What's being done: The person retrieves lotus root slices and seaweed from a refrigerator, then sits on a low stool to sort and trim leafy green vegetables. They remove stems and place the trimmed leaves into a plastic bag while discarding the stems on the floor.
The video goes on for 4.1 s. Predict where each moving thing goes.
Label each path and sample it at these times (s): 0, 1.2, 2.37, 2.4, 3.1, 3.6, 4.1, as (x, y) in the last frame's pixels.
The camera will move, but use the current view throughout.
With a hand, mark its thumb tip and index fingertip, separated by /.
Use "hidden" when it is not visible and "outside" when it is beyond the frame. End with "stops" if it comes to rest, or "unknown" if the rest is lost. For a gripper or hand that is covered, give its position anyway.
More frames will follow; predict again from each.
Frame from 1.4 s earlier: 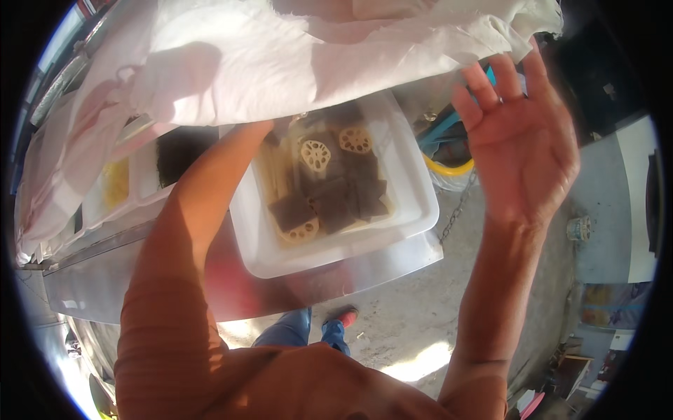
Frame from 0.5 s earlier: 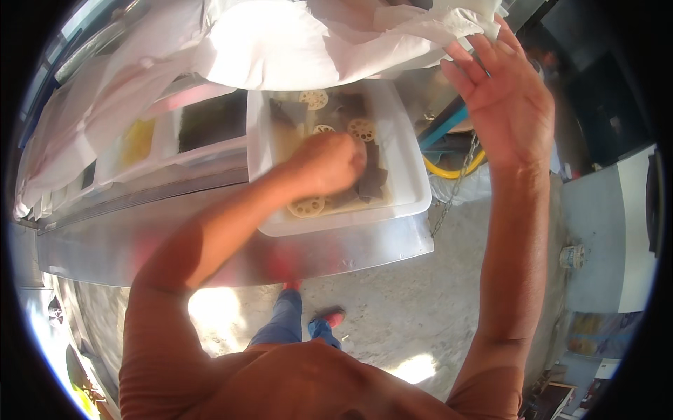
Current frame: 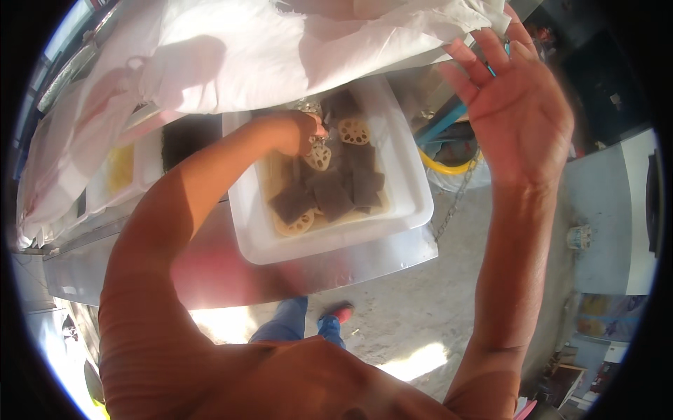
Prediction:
white cloth cover: (352, 44) (349, 57) (344, 65) (343, 65) (354, 67) (341, 68) (343, 57)
white tub of lotus root and dark slices: (328, 170) (328, 170) (328, 170) (328, 170) (328, 170) (328, 170) (312, 171)
round lotus root slice: (353, 131) (353, 131) (344, 199) (345, 201) (353, 194) stops
left hand: (304, 144)/(319, 135) (271, 209)/(277, 204) (303, 192)/(312, 190) (310, 197)/(321, 196) (288, 182)/(298, 177) (371, 308)/(380, 275) (356, 237)/(360, 245)
right hand: (533, 52)/(487, 7) (519, 70)/(482, 27) (513, 89)/(472, 33) (512, 84)/(470, 33) (513, 87)/(475, 38) (517, 94)/(471, 30) (540, 74)/(490, 23)

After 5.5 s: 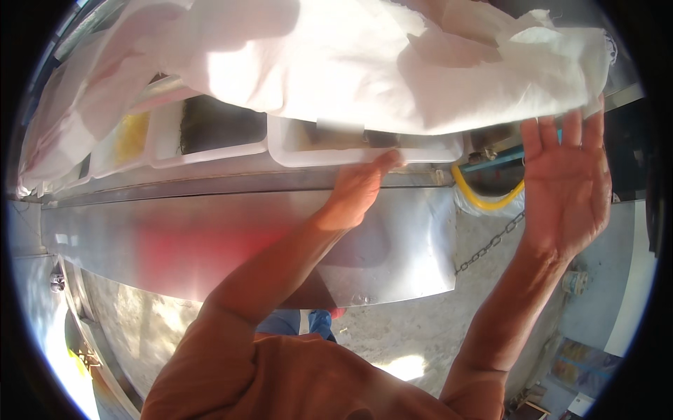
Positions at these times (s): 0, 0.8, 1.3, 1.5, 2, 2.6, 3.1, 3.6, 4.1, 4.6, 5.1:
white cloth cover: (431, 68) (337, 50) (369, 59) (308, 77) (308, 77) (308, 77) (308, 77) (319, 36) (325, 42) (335, 45) (332, 45)
white tub of lotus root and dark slices: (363, 131) (326, 121) stops
white tub of seaweed: (219, 126) (219, 126) (219, 126) (219, 126) (211, 119) (206, 185) (215, 190) stops
dark green seaweed strands: (222, 125) (222, 125) (222, 125) (222, 125) (222, 125) (231, 186) (204, 201) (235, 190) (224, 198) (227, 193) (234, 186)
left hand: (390, 155)/(400, 159) (391, 213)/(397, 212) (352, 282)/(355, 267) (321, 292)/(325, 278) (231, 270)/(229, 258) (231, 185)/(233, 147) (207, 229)/(214, 208) (226, 133)/(226, 117) (201, 125)/(204, 113) (204, 157)/(212, 152) (219, 135)/(218, 128)
right hand: (610, 166)/(583, 85) (554, 234)/(554, 200) (505, 198)/(491, 170) (418, 203)/(410, 174) (244, 163)/(244, 154) (241, 273)/(235, 264) (270, 192)/(271, 160) (359, 121)/(349, 97) (394, 25)/(400, 12) (395, 25)/(403, 11) (393, 35)/(394, 21)

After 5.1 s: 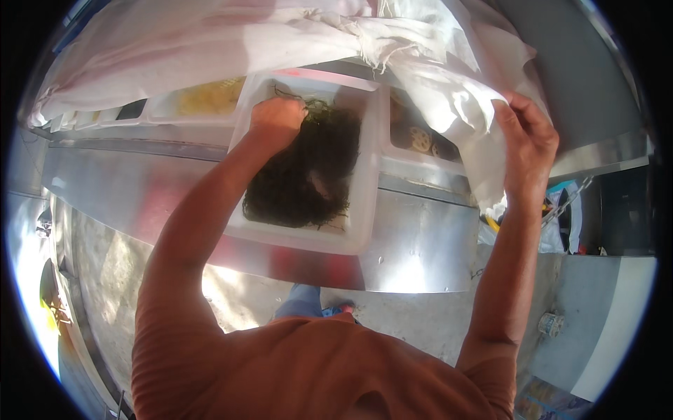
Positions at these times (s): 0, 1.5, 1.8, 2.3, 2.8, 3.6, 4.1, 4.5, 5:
white cloth cover: (463, 94) (467, 117) (515, 93) (521, 78) (555, 120) (555, 120) (555, 120) hidden hidden
white tub of seaweed: (307, 161) (307, 161) (307, 161) (307, 161) (299, 155) (300, 103) hidden hidden hidden
dark green seaweed strands: (307, 168) (358, 197) (358, 197) (358, 197) (331, 176) (325, 106) hidden hidden hidden
left hand: (301, 119)/(297, 112) (387, 165)/(387, 163) (401, 69)/(433, 86) (451, 110)/(462, 71) (333, 240)/(323, 219) (330, 144)/(318, 132) (238, 282)/(230, 283) (426, 277)/(418, 275) (498, 268)/(493, 267)
right hand: (500, 106)/(500, 95) (479, 210)/(472, 198) (580, 182)/(562, 157) (541, 133)/(548, 119) (481, 306)/(485, 296) (454, 324)/(454, 318) (479, 338)/(478, 335) (542, 313)/(540, 313) (518, 330)/(515, 332)

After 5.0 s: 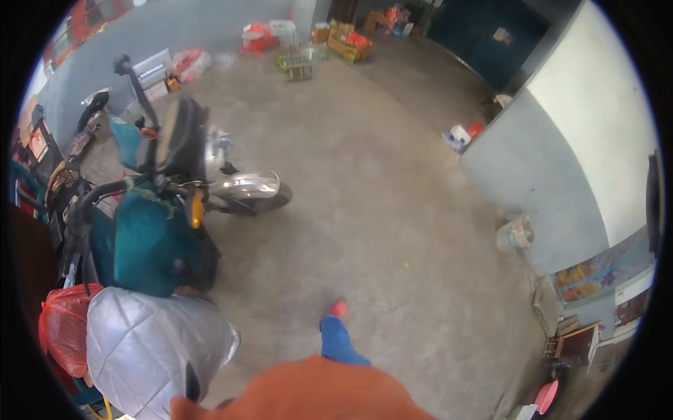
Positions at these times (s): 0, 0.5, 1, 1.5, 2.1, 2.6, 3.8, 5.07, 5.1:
left hand: (240, 399)/(237, 399) (270, 284)/(268, 290) (262, 115)/(261, 120) (275, 112)/(271, 118) (283, 46)/(281, 48) (310, 39)/(308, 43) (319, 38)/(320, 40) (294, 47)/(295, 48) (294, 47)/(295, 48)
right hand: (402, 397)/(402, 398) (402, 164)/(402, 160) (388, 146)/(390, 151) (344, 56)/(344, 58) (337, 53)/(338, 55) (353, 46)/(353, 48) (340, 41)/(339, 43) (295, 71)/(293, 72) (295, 72)/(293, 73)

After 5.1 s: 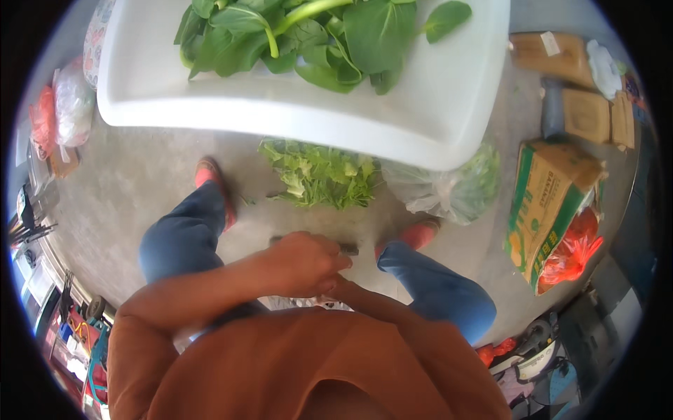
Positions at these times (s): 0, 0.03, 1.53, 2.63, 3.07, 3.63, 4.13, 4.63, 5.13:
low wooden stool with woven seat: (308, 278) (308, 277) (320, 252) stops
clear plastic bag of leafy greens: (442, 187) (442, 187) (467, 186) (473, 195) (460, 202) (455, 178) (463, 171) (459, 156) (449, 155)
left hand: (330, 286)/(343, 269) (330, 281)/(345, 263) (444, 174)/(454, 157) (410, 137)/(413, 131) (380, 155)/(383, 141) (334, 153)/(336, 144) (427, 159)/(437, 116) (398, 98)/(401, 84) (395, 97)/(393, 97)
right hand: (308, 285)/(305, 274) (308, 280)/(305, 269) (515, 206)/(506, 198) (536, 208)/(546, 199) (437, 223)/(441, 219) (521, 171)/(550, 162) (509, 180)/(525, 155) (511, 168)/(523, 143) (526, 150)/(521, 144)

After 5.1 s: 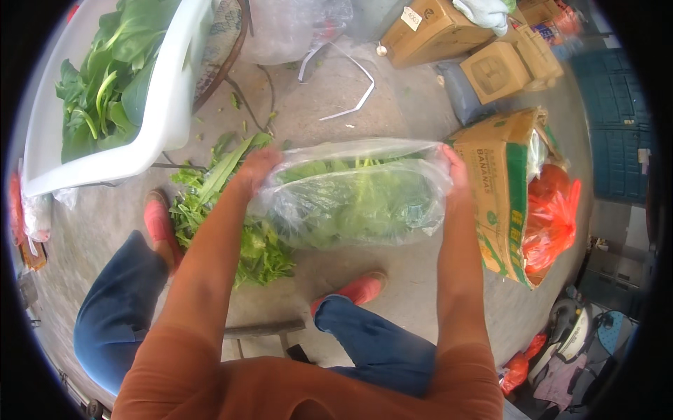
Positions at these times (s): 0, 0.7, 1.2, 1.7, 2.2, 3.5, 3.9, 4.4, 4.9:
clear plastic bag of leafy greens: (354, 194) (359, 203) (353, 211) (349, 199) (346, 204) stops
bok choy stalk: hidden hidden hidden hidden (339, 202) (299, 313) (302, 359) (273, 343) (277, 326)
left hand: (281, 157)/(282, 159) (340, 276)/(368, 263) (311, 265)/(318, 257) (269, 207)/(265, 184) (311, 205)/(314, 195) (299, 307)/(295, 302) (276, 356)/(277, 350) (286, 346)/(284, 334) (268, 331)/(272, 326)
right hand: (445, 149)/(437, 147) (446, 151)/(441, 151) (398, 157)/(401, 146) (320, 178)/(310, 163) (356, 199)/(356, 188) (301, 310)/(302, 274) (297, 351)/(284, 323) (291, 339)/(279, 314) (286, 319)/(282, 307)

